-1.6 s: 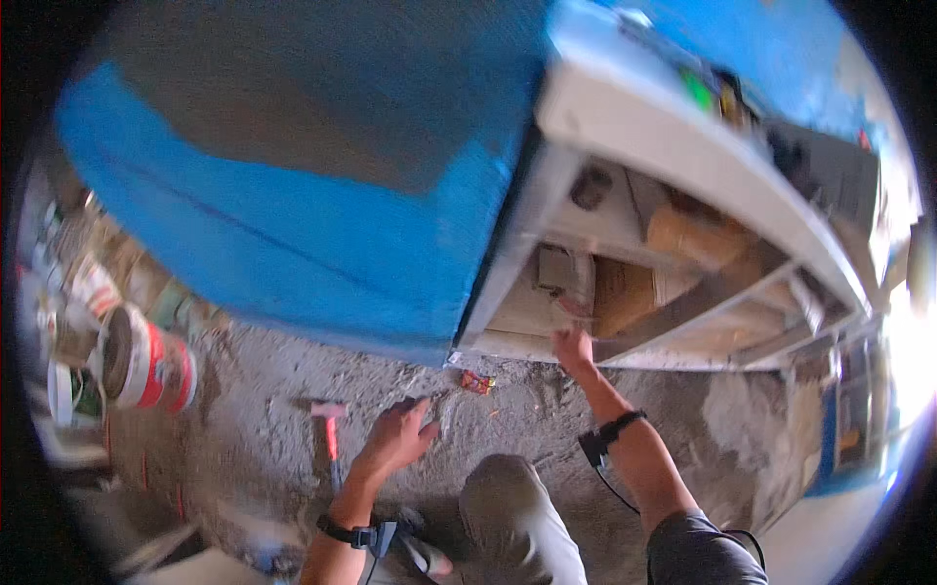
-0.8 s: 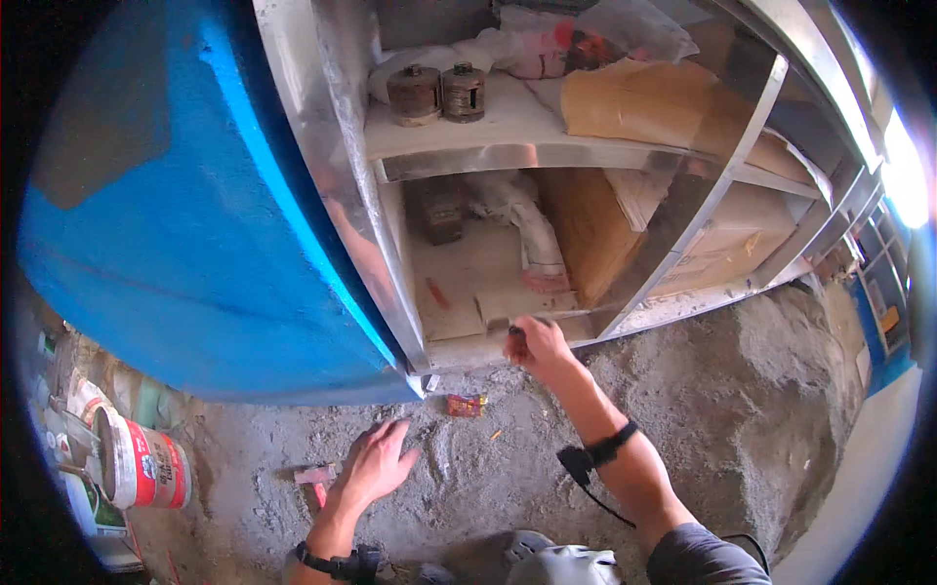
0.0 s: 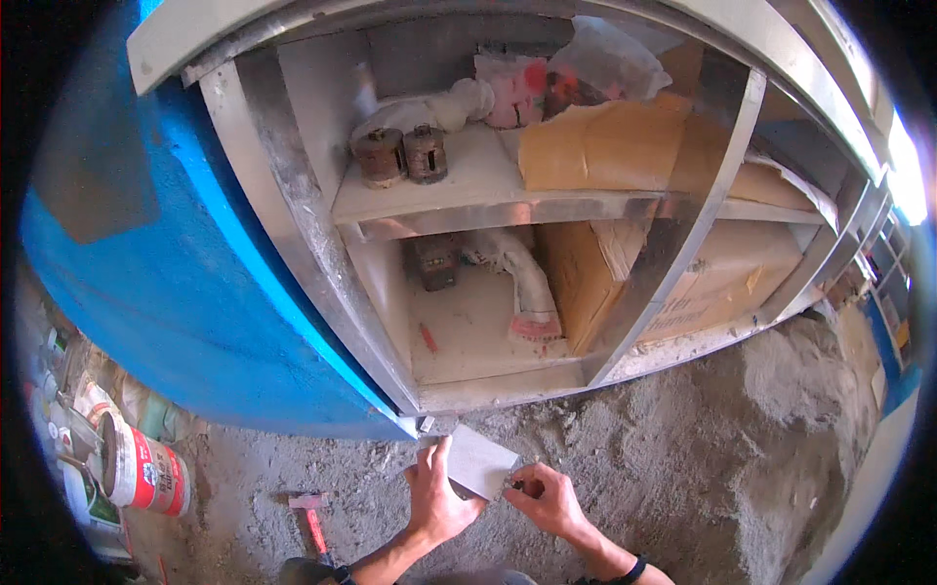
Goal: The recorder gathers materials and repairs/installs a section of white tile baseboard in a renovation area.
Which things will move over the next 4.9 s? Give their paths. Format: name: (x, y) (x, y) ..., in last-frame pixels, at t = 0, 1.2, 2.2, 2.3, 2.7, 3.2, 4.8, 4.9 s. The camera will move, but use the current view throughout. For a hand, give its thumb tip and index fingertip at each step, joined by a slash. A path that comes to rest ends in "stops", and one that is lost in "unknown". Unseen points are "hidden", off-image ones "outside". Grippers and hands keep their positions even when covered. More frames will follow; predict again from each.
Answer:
small white tile pieces: (480, 462) (503, 458) (500, 458) (501, 455) (493, 456) (492, 461) (508, 457) (509, 459)
left hand: (485, 494)/(447, 439) (513, 487)/(474, 437) (501, 485)/(469, 437) (503, 482)/(470, 433) (502, 486)/(465, 433) (501, 488)/(464, 435) (510, 490)/(481, 444) (512, 490)/(483, 444)
right hand: (510, 489)/(516, 485) (542, 464)/(540, 463) (543, 467)/(541, 461) (545, 465)/(544, 457) (536, 465)/(532, 466) (532, 471)/(527, 473) (550, 470)/(539, 478) (555, 466)/(541, 479)

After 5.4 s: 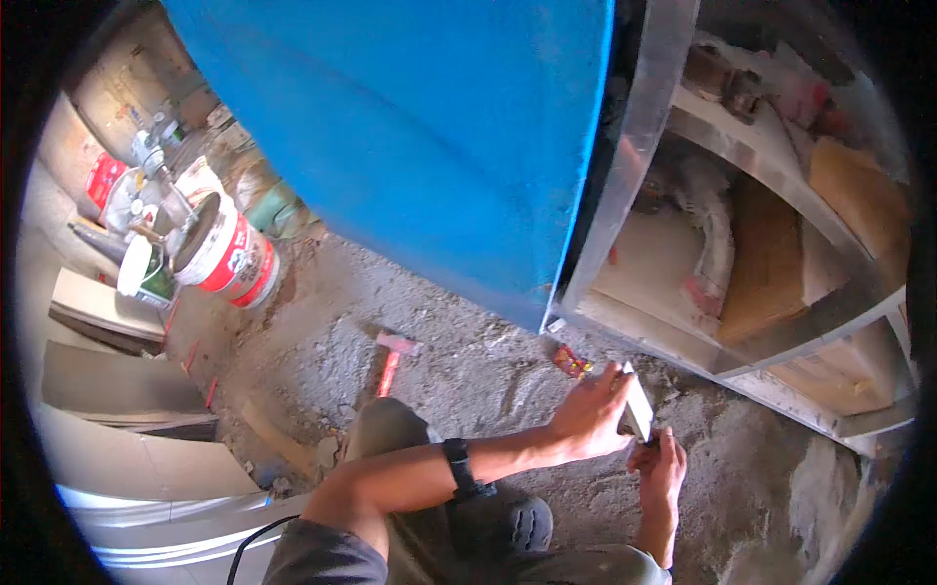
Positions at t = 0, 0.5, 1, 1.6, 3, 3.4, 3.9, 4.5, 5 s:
small white tile pieces: (637, 405) (638, 405) (633, 396) (634, 394) (613, 398) (609, 426) (616, 438) (635, 442) (627, 404)
left hand: (626, 430)/(631, 371) (621, 423)/(630, 360) (614, 415)/(626, 352) (612, 411)/(626, 349) (606, 431)/(622, 374) (598, 452)/(618, 393) (607, 426)/(621, 401) (650, 421)/(648, 393) (534, 326)/(521, 305)
right hand: (668, 429)/(648, 432) (660, 424)/(647, 433) (658, 415)/(642, 426) (651, 423)/(642, 428) (620, 433)/(615, 432) (611, 454)/(629, 428) (632, 451)/(624, 443) (644, 455)/(634, 454) (660, 403)/(656, 395)

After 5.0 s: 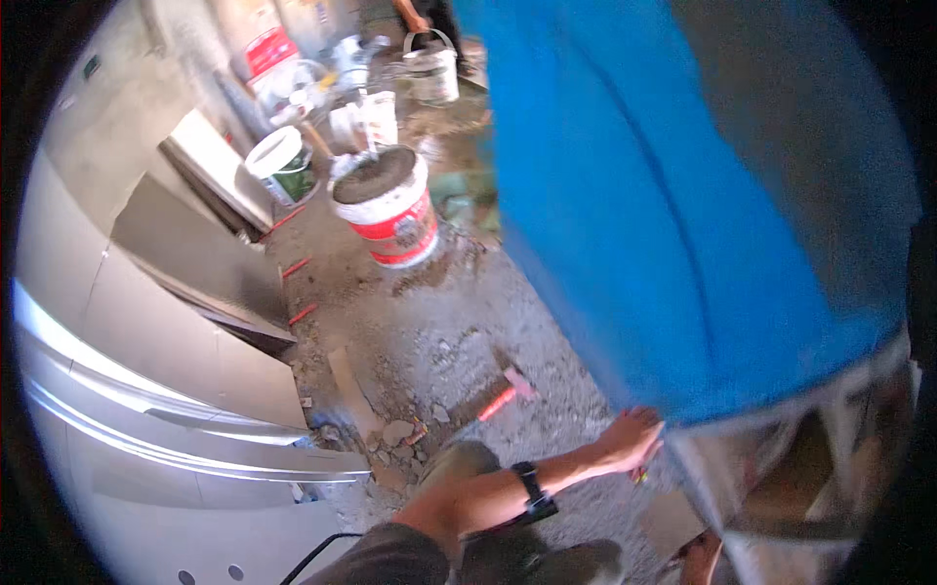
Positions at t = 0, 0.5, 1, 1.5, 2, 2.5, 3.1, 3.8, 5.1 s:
small white tile pieces: (672, 522) (655, 465) (624, 383) (575, 281) (340, 194) hidden hidden hidden hidden
left hand: (658, 442)/(657, 422) (346, 401)/(350, 397) (225, 422)/(227, 441) (223, 192)/(220, 205) (274, 157)/(277, 158) (298, 136)/(303, 139) (308, 122)/(305, 125) (312, 109)/(306, 111) (306, 101)/(304, 107)
right hand: (693, 532)/(692, 525) (703, 539)/(709, 534) (648, 412)/(647, 425) (578, 288)/(581, 306) (328, 188)/(323, 203) (213, 120)/(207, 130) (221, 131)/(216, 149) (265, 190)/(263, 204) (216, 184)/(224, 202)

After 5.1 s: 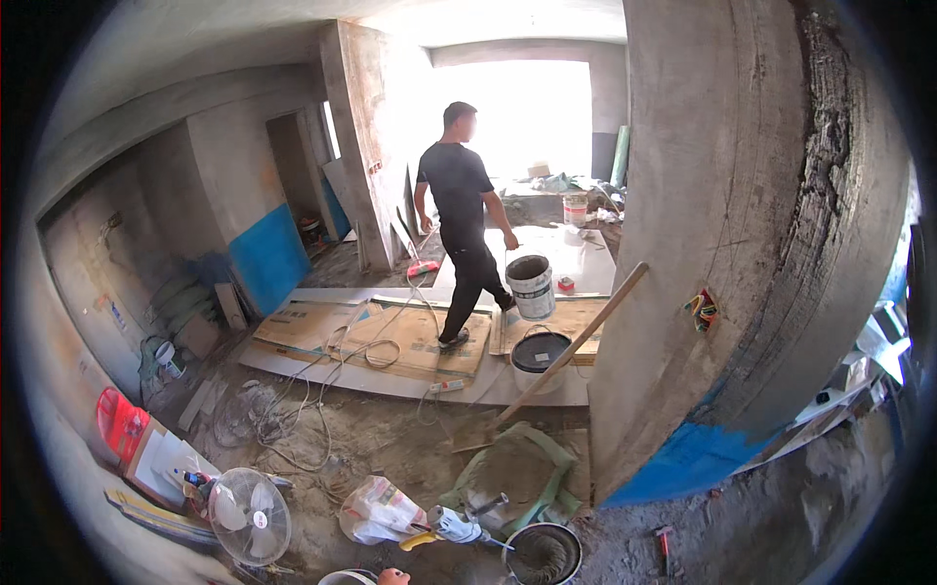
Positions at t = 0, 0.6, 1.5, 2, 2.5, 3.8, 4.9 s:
small white tile pieces: hidden hidden outside outside (453, 517) (403, 388) (586, 295)
left hand: (409, 574)/(406, 577) (409, 577)/(405, 582) outside (302, 569)/(303, 573) (284, 570)/(286, 574) (338, 312)/(337, 314) (517, 238)/(516, 239)
right hand: outside outside outside outside (466, 508)/(477, 510) (402, 387)/(405, 397) (578, 293)/(569, 297)

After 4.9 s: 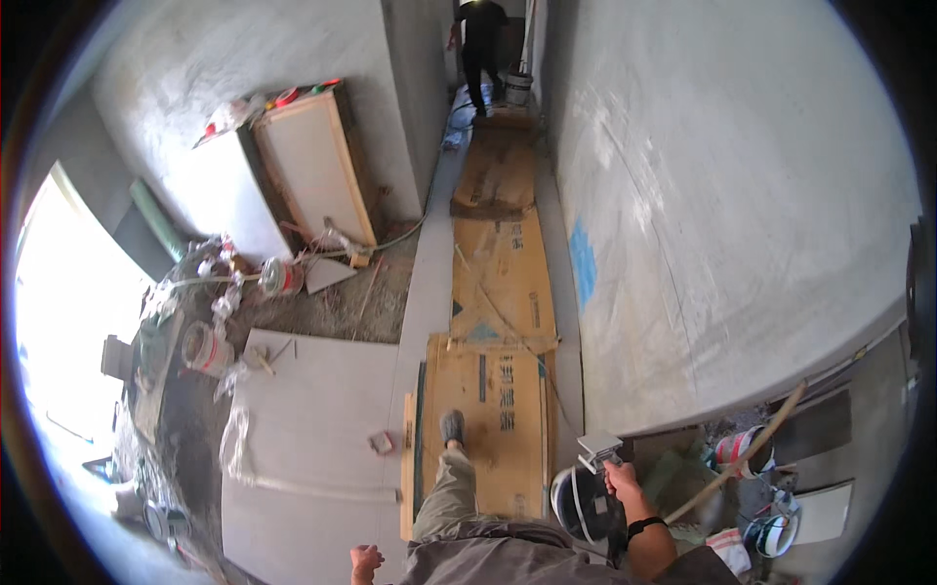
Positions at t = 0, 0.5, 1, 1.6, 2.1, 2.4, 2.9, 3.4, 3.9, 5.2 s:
small white tile pieces: (599, 449) (579, 434) (590, 258) (547, 203) (547, 145) (543, 102) (532, 104) (538, 78) (527, 49) (507, 42)
left hand: (371, 547)/(374, 550) (369, 305)/(369, 312) (388, 269)/(387, 274) (431, 159)/(427, 164) (441, 123)/(439, 126) (445, 112)/(443, 115) (468, 81)/(466, 84) (464, 74)/(463, 76) (480, 58)/(478, 60) (468, 52)/(468, 55)
right hand: (601, 463)/(601, 477) (587, 436)/(589, 438) (589, 262)/(589, 271) (553, 201)/(559, 206) (552, 145)/(554, 147) (549, 100)/(551, 105) (539, 102)/(543, 103) (542, 77)/(543, 78) (529, 48)/(531, 49) (508, 41)/(510, 41)

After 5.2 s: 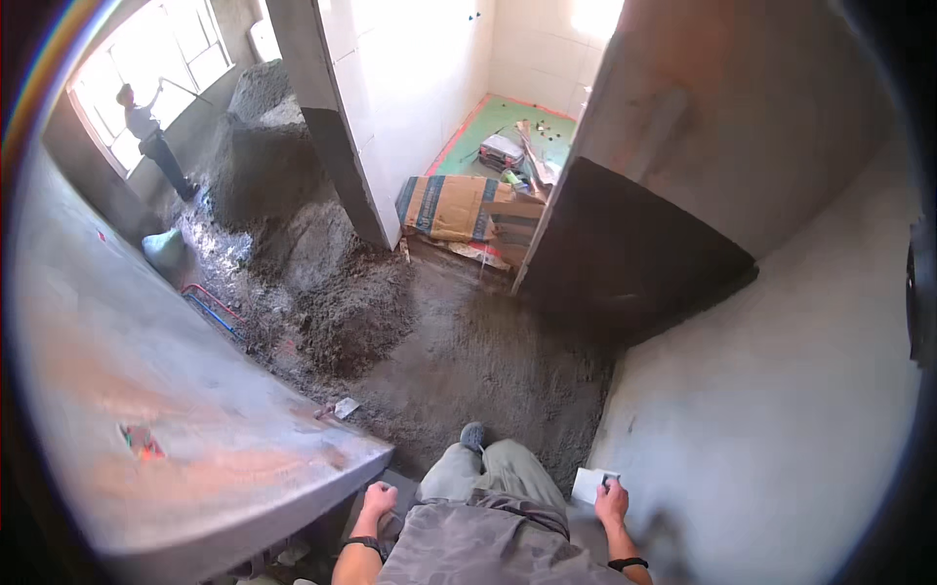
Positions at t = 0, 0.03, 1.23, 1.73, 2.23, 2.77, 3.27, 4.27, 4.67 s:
small white tile pieces: (591, 486) (594, 483) hidden hidden hidden (470, 317) (470, 335) (476, 336) (486, 302)
flattened cardboard with blue stripes: (451, 208) (451, 208) (457, 207) (452, 234) (454, 230) (481, 186) (495, 132) (482, 164) (482, 164)
left hand: (392, 493)/(390, 493) (395, 481)/(393, 481) (478, 187)/(476, 178) (460, 223)/(460, 224) (459, 220)/(460, 221) (470, 166)/(471, 165) (487, 122)/(487, 123) (405, 225)/(397, 229) (415, 195)/(411, 201)
right hand: (598, 488)/(605, 484) (601, 484)/(607, 483) (505, 234)/(499, 217) (487, 210)/(492, 205) (500, 307)/(508, 312) (467, 317)/(473, 323) (465, 340)/(471, 341) (468, 336)/(473, 344) (491, 305)/(492, 312)

